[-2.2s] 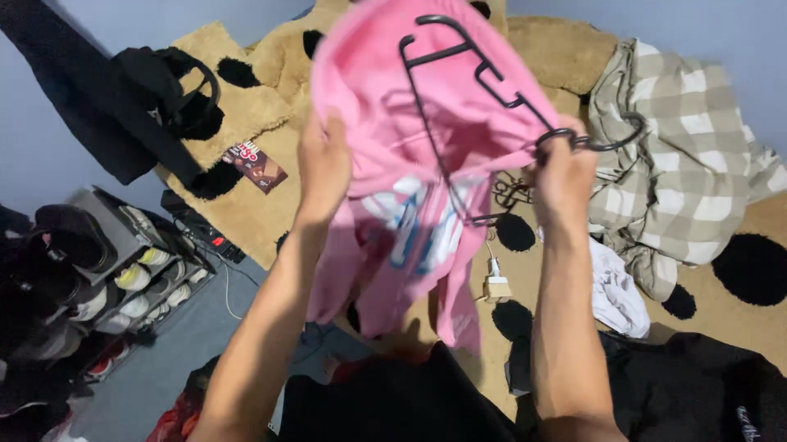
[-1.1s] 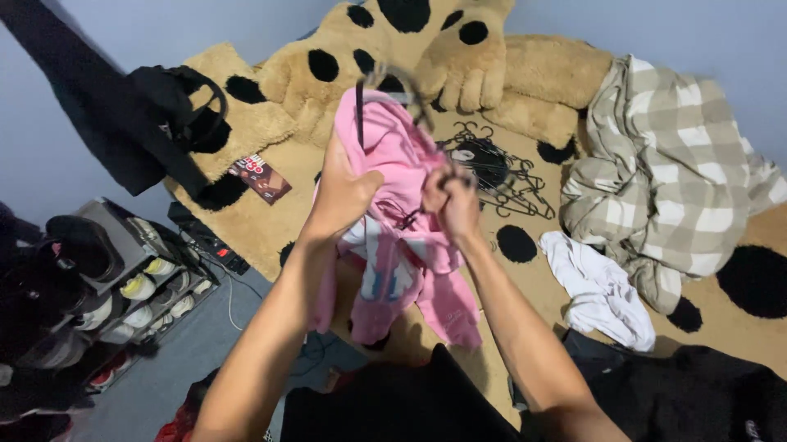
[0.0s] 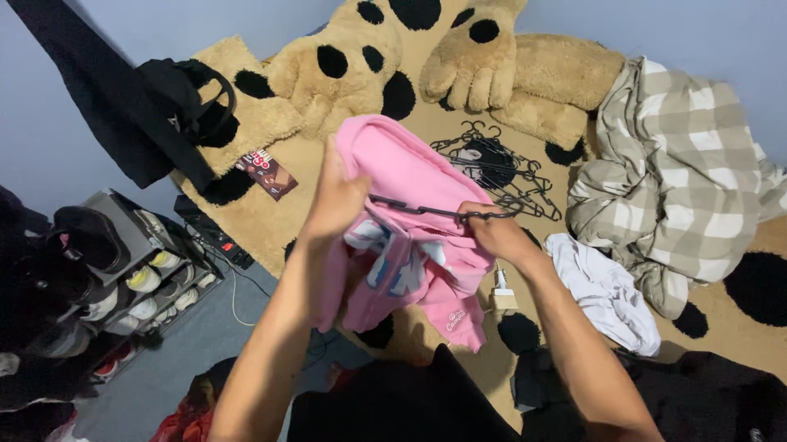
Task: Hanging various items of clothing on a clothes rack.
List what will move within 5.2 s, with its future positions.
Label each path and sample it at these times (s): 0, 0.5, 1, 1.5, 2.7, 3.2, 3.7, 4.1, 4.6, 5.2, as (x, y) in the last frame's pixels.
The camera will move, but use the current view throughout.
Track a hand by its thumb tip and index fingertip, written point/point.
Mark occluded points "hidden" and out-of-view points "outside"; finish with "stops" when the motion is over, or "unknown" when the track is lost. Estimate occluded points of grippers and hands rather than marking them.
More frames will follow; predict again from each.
pink zip hoodie: (403, 227) (413, 248) (408, 249) (388, 243) (429, 246) (420, 207) (420, 229) (422, 235) (412, 219) (410, 222)
black plastic hanger: (437, 212) (459, 212) (447, 231) (424, 213) (456, 179) (450, 211) (450, 171) (464, 144) (423, 131) (420, 139)
left hand: (368, 176)/(356, 126) (373, 223)/(372, 166) (380, 206)/(370, 170) (362, 189)/(352, 154) (361, 208)/(378, 195) (361, 151)/(382, 101) (397, 180)/(426, 126) (405, 186)/(407, 166) (387, 165)/(378, 155) (384, 174)/(378, 166)
right hand: (475, 218)/(466, 226) (491, 218)/(474, 210) (470, 243)/(464, 257) (431, 227)/(415, 235) (491, 200)/(487, 209) (477, 217)/(465, 214) (452, 177)/(443, 169) (456, 160)/(455, 146) (422, 207)/(426, 207) (423, 223)/(427, 215)

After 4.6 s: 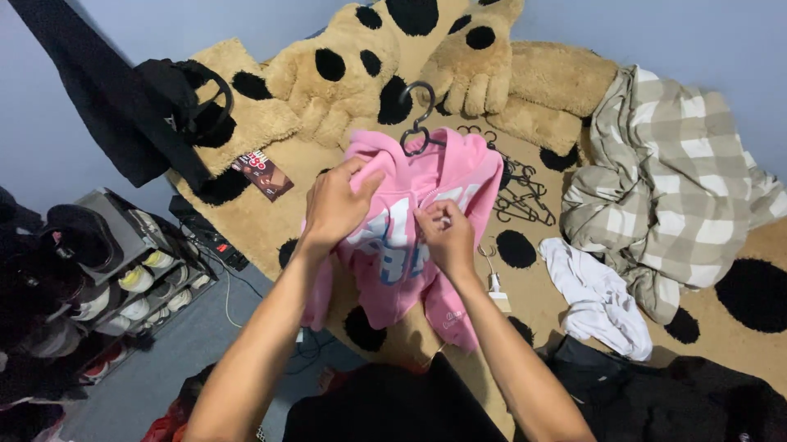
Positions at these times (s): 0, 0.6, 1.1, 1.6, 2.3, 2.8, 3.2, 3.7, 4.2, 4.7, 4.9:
pink zip hoodie: (406, 227) (403, 231) (404, 240) (402, 240) (393, 229) (393, 244) (394, 251) (391, 247) (385, 247) (388, 251) (381, 250)
black plastic hanger: (416, 141) (412, 149) (418, 168) (413, 162) (387, 150) (392, 167) (415, 185) (401, 171) (382, 176) (363, 198) (358, 201)
left hand: (381, 174)/(372, 165) (378, 183)/(371, 175) (382, 194)/(374, 190) (379, 193)/(373, 189) (360, 187)/(351, 188) (364, 196)/(352, 193) (380, 211)/(371, 202) (374, 199)/(365, 193) (356, 198)/(346, 194) (379, 250)/(368, 252) (408, 262)/(397, 270)
right hand: (415, 215)/(420, 215) (417, 231)/(421, 223) (419, 248)/(415, 233) (413, 249)/(403, 223) (403, 235)/(405, 212) (403, 254)/(411, 239) (419, 265)/(426, 262) (414, 250)/(412, 235) (418, 250)/(410, 245) (410, 252)/(402, 245) (409, 252)/(401, 244)

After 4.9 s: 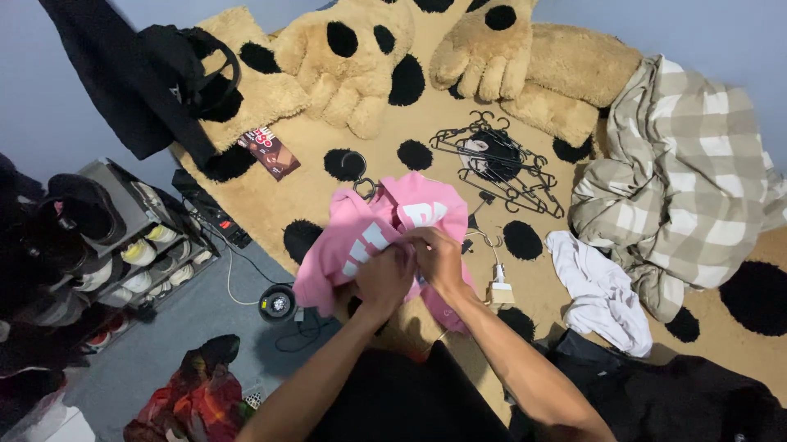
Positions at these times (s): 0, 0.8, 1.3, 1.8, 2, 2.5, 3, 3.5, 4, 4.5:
pink zip hoodie: (387, 239) (394, 255) (393, 255) (404, 218) (412, 203) (417, 196) (429, 171) (426, 174) (428, 160) (417, 147)
black plastic hanger: (365, 189) (379, 197) (390, 201) (410, 137) (424, 109) (447, 88) (496, 32) (466, 60) (499, 13) outside
left hand: (414, 253)/(402, 261) (391, 233)/(382, 233) (374, 238)/(360, 220) (366, 175)/(359, 162) (373, 150)/(354, 139) (404, 90)/(401, 26) (367, 74)/(329, 65) (348, 104)/(342, 117) (390, 50)/(373, 10) (372, 32)/(340, 38)
right hand: (416, 244)/(407, 234) (408, 220)/(399, 214) (413, 227)/(409, 205) (484, 154)/(493, 139) (513, 136)/(534, 106) (476, 111)/(475, 98) (524, 53)/(551, 63) (499, 49)/(528, 60) (517, 13)/(539, 41) (518, 46)/(533, 32)

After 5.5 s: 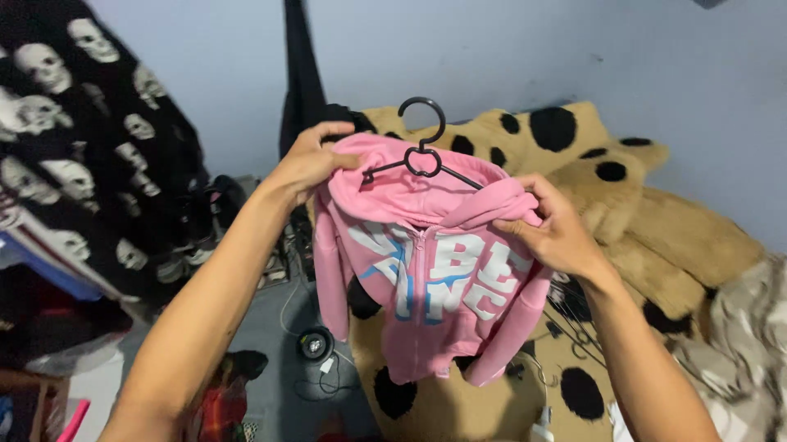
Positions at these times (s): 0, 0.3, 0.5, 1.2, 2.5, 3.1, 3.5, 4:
pink zip hoodie: (424, 258) (392, 255) (367, 263) (191, 295) (125, 229) (192, 187) (170, 96) (86, 87)
black plastic hanger: (422, 161) (375, 157) (346, 167) (228, 155) (168, 88) (253, 71) outside outside
black skull-print sweater: (98, 147) (98, 147) (98, 147) (98, 147) (98, 147) (98, 147) (98, 147) (64, 112)
left hand: (361, 159)/(356, 133) (318, 133)/(303, 123) (261, 147)/(257, 141) (81, 211)/(69, 181) (22, 154)/outside (134, 83)/(110, 45) outside outside
right hand: (495, 225)/(500, 193) (451, 223)/(454, 193) (422, 227)/(423, 198) (253, 227)/(250, 194) (251, 127)/(255, 106) (200, 89)/(209, 101) outside outside

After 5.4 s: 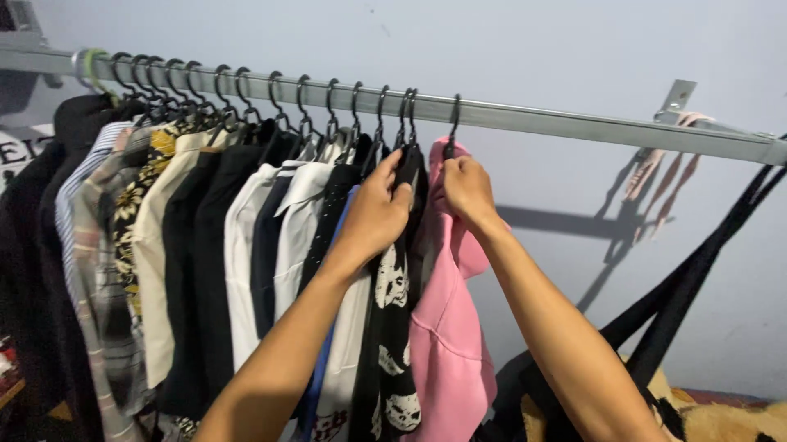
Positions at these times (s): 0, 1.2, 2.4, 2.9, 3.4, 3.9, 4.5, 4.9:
pink zip hoodie: (449, 301) (451, 304) (490, 319) (489, 316) (479, 326) (475, 332) (456, 340) (456, 322)
black plastic hanger: (450, 145) (453, 150) (453, 150) (453, 150) (453, 150) (453, 150) (454, 163) (443, 153)
black skull-print sweater: (396, 295) (409, 315) (409, 315) (409, 315) (409, 315) (427, 297) (412, 365) (417, 350)
left hand: (405, 188)/(391, 151) (416, 271)/(425, 241) outside (452, 361)/(437, 327) (430, 354)/(422, 328) (423, 351)/(394, 328) (433, 278)/(409, 247) (451, 273)/(430, 240)
right hand: (447, 161)/(446, 175) (474, 248)/(486, 229) (488, 368)/(487, 329) (491, 356)/(501, 325) (481, 339)/(488, 320) (451, 354)/(446, 337) (458, 221)/(471, 196) (442, 215)/(434, 191)

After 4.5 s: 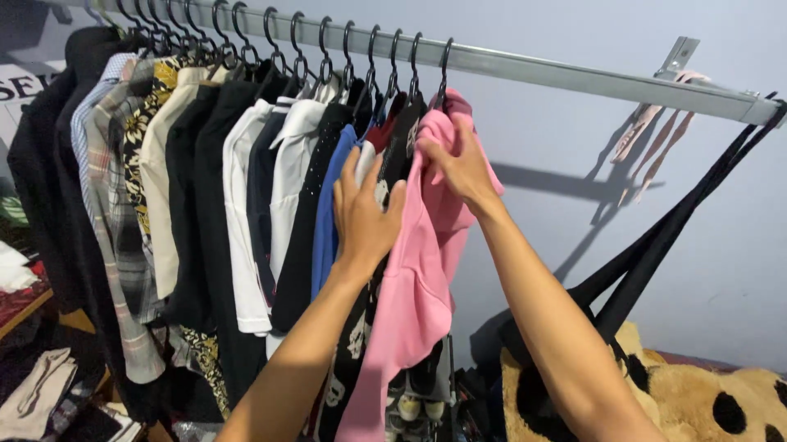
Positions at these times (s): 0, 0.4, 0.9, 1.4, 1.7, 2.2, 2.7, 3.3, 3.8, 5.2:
pink zip hoodie: (421, 252) (422, 235) (424, 238) (418, 241) (423, 239) (427, 239) (426, 242) (422, 243) (425, 237) (436, 232)
black plastic hanger: (441, 96) (425, 79) (426, 84) (426, 84) (426, 84) (426, 84) (426, 84) (426, 84) (426, 84) (446, 83)
black skull-print sweater: (375, 264) (381, 252) (383, 239) (374, 241) (381, 245) (387, 244) (388, 237) (388, 239) (389, 234) (399, 204)
left hand: (396, 185)/(377, 156) (414, 182)/(397, 152) (416, 182)/(386, 150) (403, 182)/(389, 154) (410, 184)/(395, 155) (418, 187)/(404, 154) (413, 186)/(403, 157) (410, 189)/(402, 161) (402, 212)/(383, 156) (402, 195)/(397, 173)
right hand: (429, 140)/(445, 119) (415, 134)/(410, 111) (442, 106)/(441, 93) (438, 116)/(438, 121) (453, 129)/(451, 144) (434, 155)/(433, 155) (473, 150)/(451, 152) (430, 148)/(436, 138) (415, 143)/(438, 115) (430, 149)/(452, 119)

